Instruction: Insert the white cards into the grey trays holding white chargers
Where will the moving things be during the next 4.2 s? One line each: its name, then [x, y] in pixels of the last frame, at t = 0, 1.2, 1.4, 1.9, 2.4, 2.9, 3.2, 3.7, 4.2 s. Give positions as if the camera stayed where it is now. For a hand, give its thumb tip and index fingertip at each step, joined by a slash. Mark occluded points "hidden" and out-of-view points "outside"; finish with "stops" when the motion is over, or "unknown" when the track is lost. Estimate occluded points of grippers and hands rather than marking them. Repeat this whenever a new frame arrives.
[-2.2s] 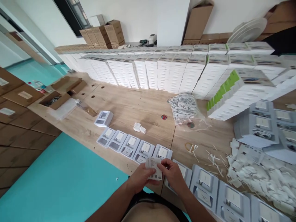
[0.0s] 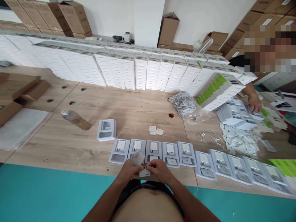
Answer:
stack of white cards: [137, 159] [117, 158] [118, 158] [117, 155] [118, 154] [109, 159] [107, 161] [98, 165] [100, 167]
white printed card: [145, 171] [132, 158] hidden hidden hidden hidden hidden hidden hidden
white printed card: hidden hidden hidden hidden [125, 162] [117, 168] [115, 169] [117, 159] [116, 157]
left hand: [144, 166]/[141, 162] [120, 157]/[120, 154] [123, 158]/[122, 153] [123, 155]/[123, 152] [124, 157]/[124, 153] [115, 163]/[116, 160] [113, 164]/[113, 161] [102, 162]/[103, 160] [103, 166]/[106, 161]
right hand: [148, 167]/[147, 169] [132, 157]/[132, 156] [125, 158]/[127, 157] [130, 160]/[124, 159] [125, 159]/[128, 160] [117, 163]/[121, 164] [117, 166]/[119, 166] [119, 156]/[120, 158] [118, 153]/[119, 155]

